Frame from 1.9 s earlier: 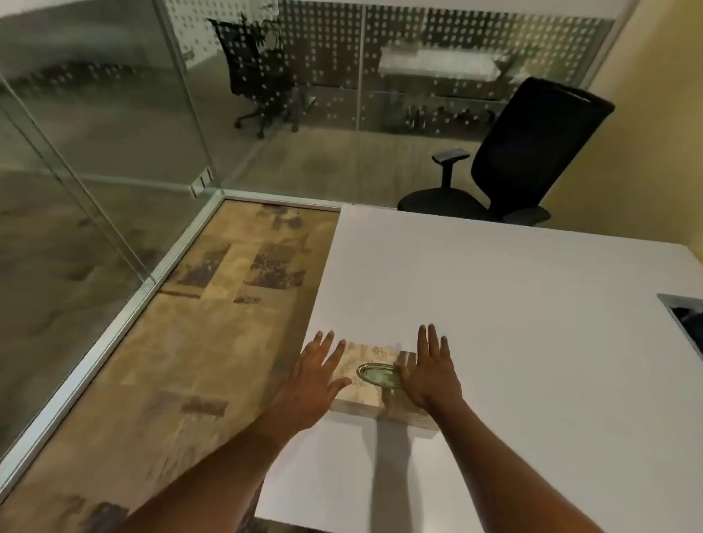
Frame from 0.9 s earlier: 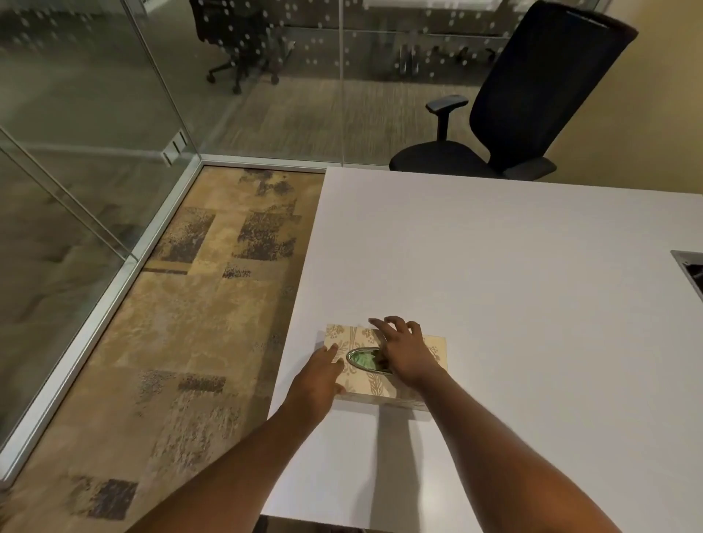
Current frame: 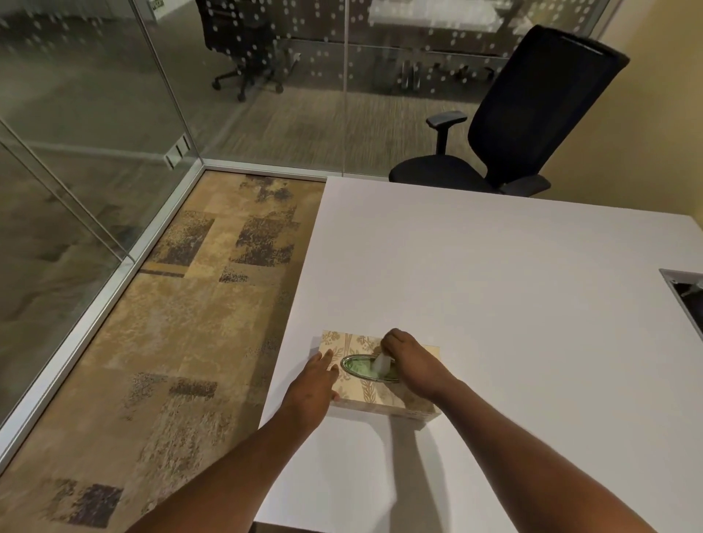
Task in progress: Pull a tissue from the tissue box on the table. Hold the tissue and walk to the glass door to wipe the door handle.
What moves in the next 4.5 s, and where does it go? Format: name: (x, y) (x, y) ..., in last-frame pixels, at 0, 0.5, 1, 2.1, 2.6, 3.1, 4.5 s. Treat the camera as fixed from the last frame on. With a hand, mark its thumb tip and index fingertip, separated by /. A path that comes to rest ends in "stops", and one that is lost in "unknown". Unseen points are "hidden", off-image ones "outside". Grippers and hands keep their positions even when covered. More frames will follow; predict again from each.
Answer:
white paper tissue: (381, 364) (384, 341) (349, 321) outside outside outside hidden
left hand: (332, 382)/(334, 357) (376, 360)/(367, 318) (330, 320)/(336, 332) outside outside unknown
right hand: (398, 356)/(386, 357) (406, 314)/(400, 324) (367, 295)/(353, 299) outside outside unknown

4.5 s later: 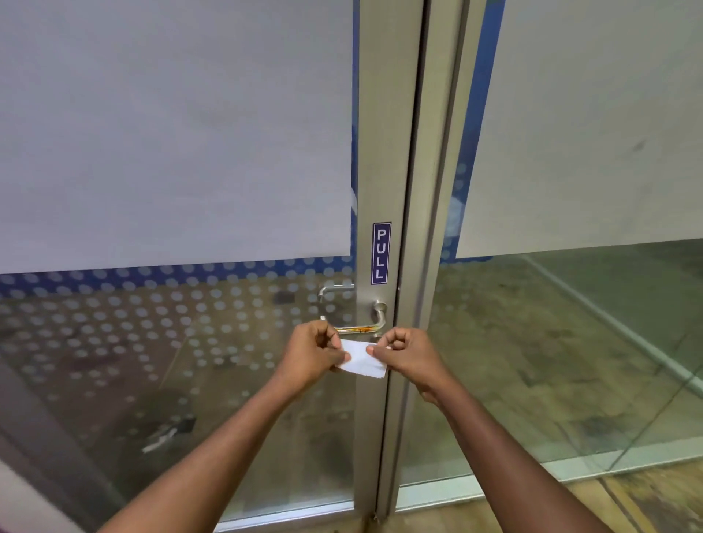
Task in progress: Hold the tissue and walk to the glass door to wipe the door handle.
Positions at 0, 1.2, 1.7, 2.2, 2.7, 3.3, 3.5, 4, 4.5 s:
white paper tissue: (361, 358) (381, 314) (378, 321) (371, 319) (356, 319) (338, 320) (333, 321) (323, 319) (317, 318)
left hand: (345, 359)/(339, 349) (251, 263)/(231, 224) (251, 267)/(234, 227) (252, 268)/(235, 230) stops
right hand: (367, 351)/(377, 349) (389, 325)/(379, 307) (382, 333)/(377, 314) (388, 332)/(375, 318) (379, 340)/(358, 321) (359, 327)/(346, 324) (354, 330)/(340, 325) (339, 345)/(319, 325) (326, 340)/(314, 319)

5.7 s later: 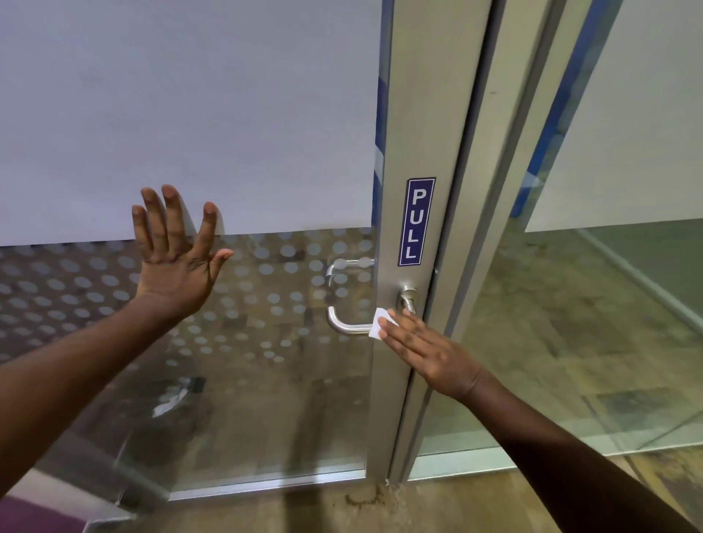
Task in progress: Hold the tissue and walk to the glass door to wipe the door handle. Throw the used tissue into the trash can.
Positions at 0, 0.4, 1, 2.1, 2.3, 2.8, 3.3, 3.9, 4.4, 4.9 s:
white paper tissue: (380, 323) (396, 314) (403, 309) (396, 320) (370, 321) (343, 316) (336, 308) (281, 322) (299, 314) (291, 322)
left hand: (230, 246)/(206, 195) (232, 247)/(208, 195) (229, 245)/(206, 195) (233, 245)/(211, 197) (231, 245)/(209, 197) (233, 246)/(209, 197) (232, 250)/(208, 199) (204, 263)/(207, 227) (278, 310)/(290, 305) (279, 313)/(284, 321)
right hand: (405, 338)/(383, 325) (424, 329)/(401, 307) (444, 341)/(404, 300) (411, 338)/(393, 310) (384, 339)/(367, 314) (353, 344)/(339, 314) (339, 340)/(326, 300) (289, 323)/(283, 302) (301, 317)/(292, 300) (299, 317)/(292, 315)

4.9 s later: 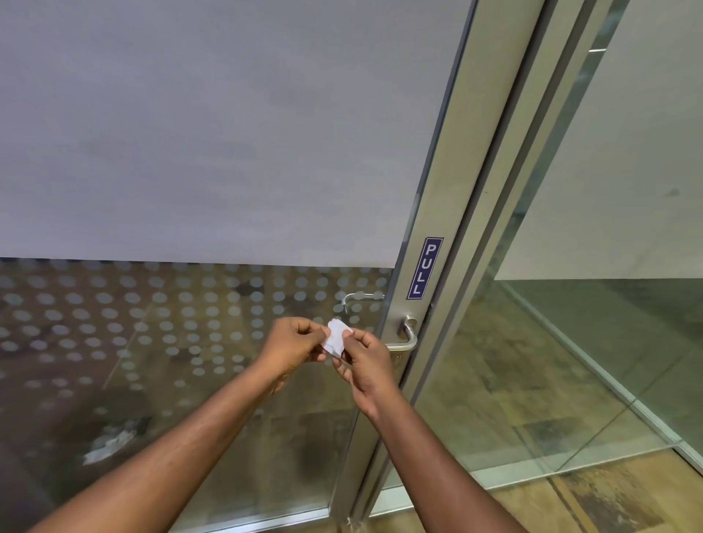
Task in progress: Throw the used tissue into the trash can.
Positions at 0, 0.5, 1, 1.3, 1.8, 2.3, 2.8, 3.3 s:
white paper tissue: (336, 337) (319, 341) (313, 340) (291, 355) (148, 452) outside outside outside
left hand: (326, 330)/(330, 337) (309, 345)/(311, 343) (302, 338)/(304, 335) (281, 355)/(283, 349) (133, 464)/(133, 456) outside outside outside
right hand: (342, 333)/(337, 332) (328, 338)/(325, 339) (321, 337)/(322, 336) (300, 354)/(305, 349) (163, 448)/(157, 441) outside outside outside

